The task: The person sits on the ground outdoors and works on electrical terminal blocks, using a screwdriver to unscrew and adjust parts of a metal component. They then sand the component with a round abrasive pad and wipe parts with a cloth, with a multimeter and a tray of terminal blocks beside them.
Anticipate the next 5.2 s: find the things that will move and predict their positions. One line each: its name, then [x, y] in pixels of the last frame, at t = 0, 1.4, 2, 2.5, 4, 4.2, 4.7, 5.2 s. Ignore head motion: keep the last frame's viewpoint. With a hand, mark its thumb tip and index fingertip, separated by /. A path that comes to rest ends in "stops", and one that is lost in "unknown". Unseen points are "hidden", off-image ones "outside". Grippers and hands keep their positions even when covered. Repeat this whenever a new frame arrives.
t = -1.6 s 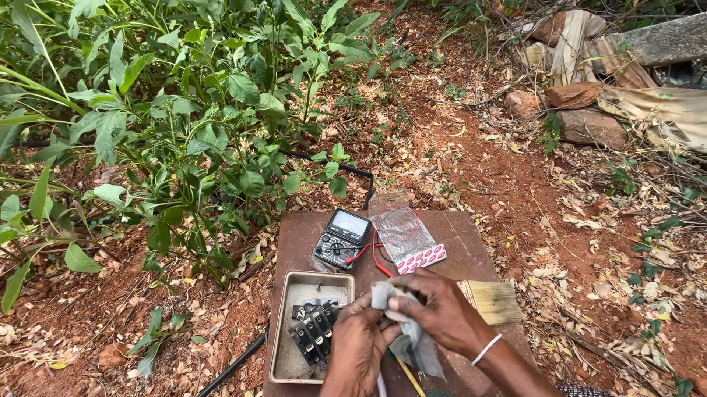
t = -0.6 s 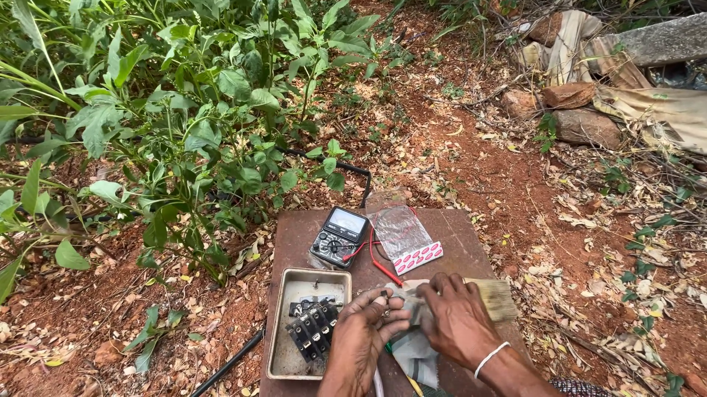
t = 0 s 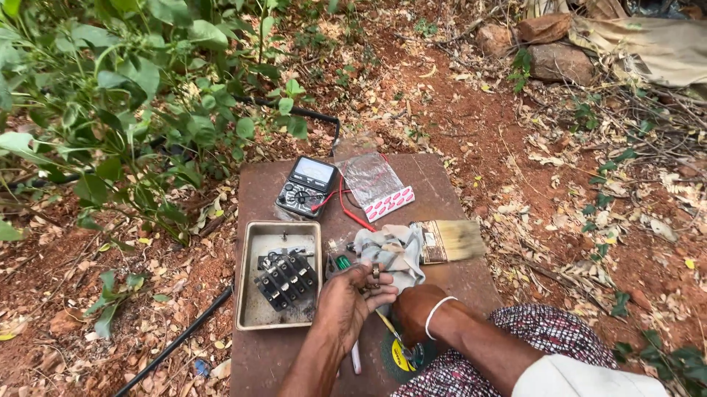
round green abrasive disc: [407, 355] [407, 355] [403, 338] hidden [347, 262] [351, 276] [340, 280] [342, 281]
small metal contact pieces: [374, 276] [368, 281] [347, 270] [343, 283] [401, 247] hidden hidden hidden
left hand: [361, 265]/[380, 267] [354, 263]/[375, 268] [332, 252]/[354, 255] [327, 251]/[349, 262] [319, 264]/[325, 258] [332, 271]/[339, 262] [316, 265]/[337, 250] [328, 261]/[349, 248]
right hand: [407, 343]/[413, 328] [409, 330]/[401, 306] [400, 336]/[382, 300] [378, 275]/[374, 264] [402, 241]/[389, 230] [363, 264]/[346, 253] [348, 274]/[330, 256] [361, 270]/[327, 230]

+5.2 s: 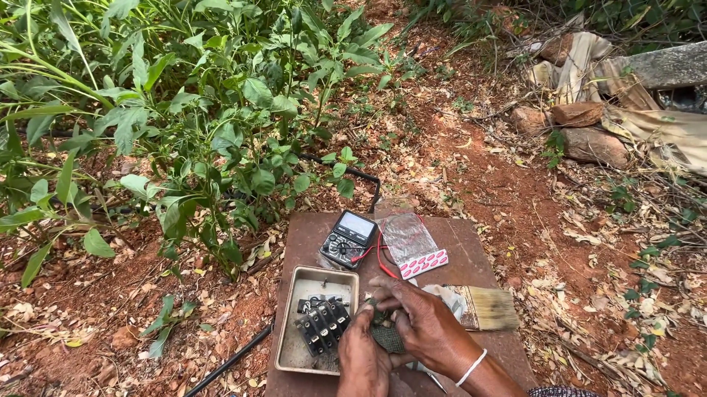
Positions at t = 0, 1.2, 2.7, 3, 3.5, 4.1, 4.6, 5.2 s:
small metal contact pieces: hidden [375, 325] [369, 328] [376, 331] [376, 334] [377, 333] [383, 334] [387, 336]
left hand: [367, 309]/[387, 299] [362, 307]/[380, 300] [354, 304]/[384, 288] [362, 307]/[390, 293] [358, 306]/[390, 292] [355, 304]/[384, 286] [359, 300]/[388, 289] [363, 304]/[389, 290]
right hand: [401, 322]/[372, 280] [389, 321]/[390, 308] [395, 320]/[391, 302] [393, 318]/[390, 304] [404, 324]/[401, 308] [396, 314]/[393, 303] [392, 319]/[382, 302] [397, 308]/[396, 296]

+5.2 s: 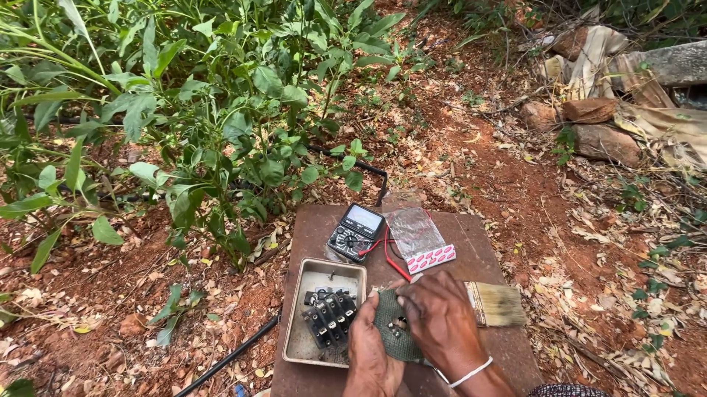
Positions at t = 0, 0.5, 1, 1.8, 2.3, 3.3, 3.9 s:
round green abrasive disc: [399, 324] [394, 326] [400, 326] [388, 325] [403, 328] [385, 329] [388, 329]
right hand: [406, 301]/[405, 289] [395, 311]/[391, 303] [410, 309]/[402, 298] [393, 317]/[384, 305] [416, 308]/[406, 292] [388, 318]/[383, 310] [389, 316]/[385, 303]

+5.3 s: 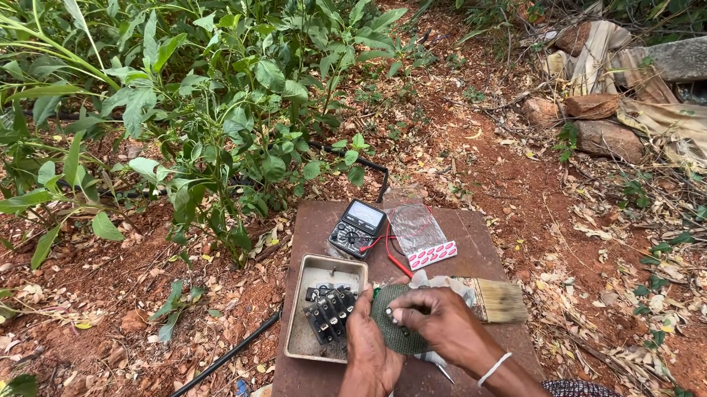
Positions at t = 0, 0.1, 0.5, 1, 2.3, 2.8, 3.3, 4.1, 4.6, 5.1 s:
round green abrasive disc: [400, 319] [398, 317] [397, 313] [395, 314] [392, 321] [396, 314] [387, 315] [391, 312] [388, 307] [379, 316]
small metal contact pieces: [392, 315] [381, 322] [379, 320] [382, 320] [382, 328] stops
left hand: [363, 290]/[403, 281] [359, 290]/[397, 285] [364, 287]/[403, 272] [368, 289]/[405, 277] [372, 295]/[397, 286] [375, 298]/[402, 283] [370, 290]/[402, 281] [368, 293]/[395, 277] [366, 291]/[391, 273] [361, 288]/[388, 281]
right hand: [396, 318]/[393, 310] [386, 321]/[385, 316] [407, 334]/[406, 309] [389, 318]/[392, 306] [393, 313]/[389, 303] [399, 320]/[396, 312] [390, 303]/[388, 293] [394, 318]/[389, 306] [390, 316]/[390, 309] [377, 299]/[377, 289]

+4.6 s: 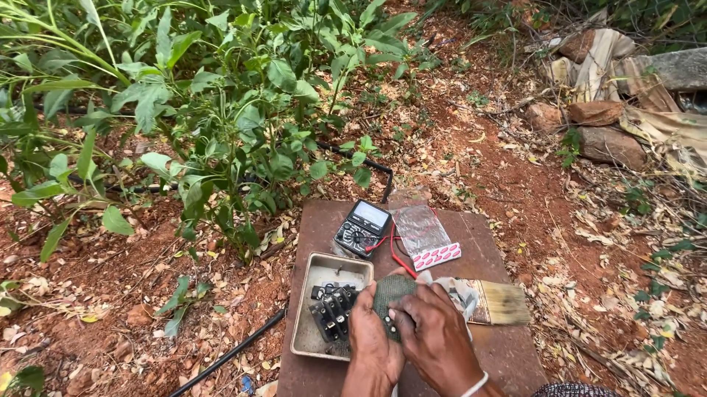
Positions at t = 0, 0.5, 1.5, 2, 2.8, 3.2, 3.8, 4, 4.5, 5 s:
round green abrasive disc: [394, 305] [385, 314] [400, 307] [400, 305] [399, 308] [396, 310] [390, 318] [388, 315] [389, 322] [392, 316]
small metal contact pieces: [391, 324] [390, 324] [389, 323] [389, 322] [392, 324] [391, 326] [392, 332] [394, 332] [395, 337] [399, 341]
left hand: [372, 289]/[397, 272] [367, 287]/[394, 280] [371, 284]/[397, 267] [367, 282]/[395, 263] [368, 277]/[398, 265] [362, 277]/[400, 264] [371, 288]/[398, 275] [372, 286]/[399, 281] [368, 297]/[393, 283] [369, 293]/[397, 280]
right hand: [397, 313]/[397, 307] [385, 297]/[384, 287] [440, 288]/[427, 282] [403, 314]/[402, 290] [399, 294]/[405, 285] [396, 297]/[393, 284] [393, 301]/[389, 293] [392, 296]/[390, 291] [394, 302]/[390, 293] [397, 317]/[392, 304]

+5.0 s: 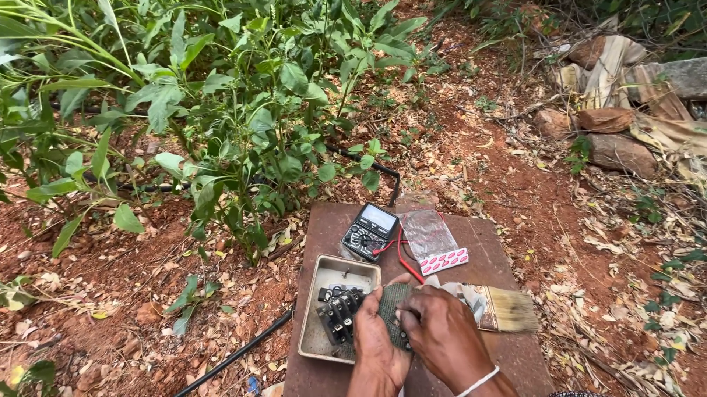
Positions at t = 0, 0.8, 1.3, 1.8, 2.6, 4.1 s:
round green abrasive disc: [399, 314] [398, 324] [401, 327] [400, 322] [412, 328] [414, 324]
left hand: [377, 292]/[405, 279] [378, 300]/[391, 290] [379, 301]/[399, 288] [380, 294]/[399, 291] [380, 299]/[406, 293] [380, 293]/[414, 285]
right hand: [405, 315]/[400, 303] [403, 305]/[400, 297] [401, 307]/[401, 301] [401, 307]/[397, 300] [405, 306]/[401, 300] [412, 302]/[404, 298]

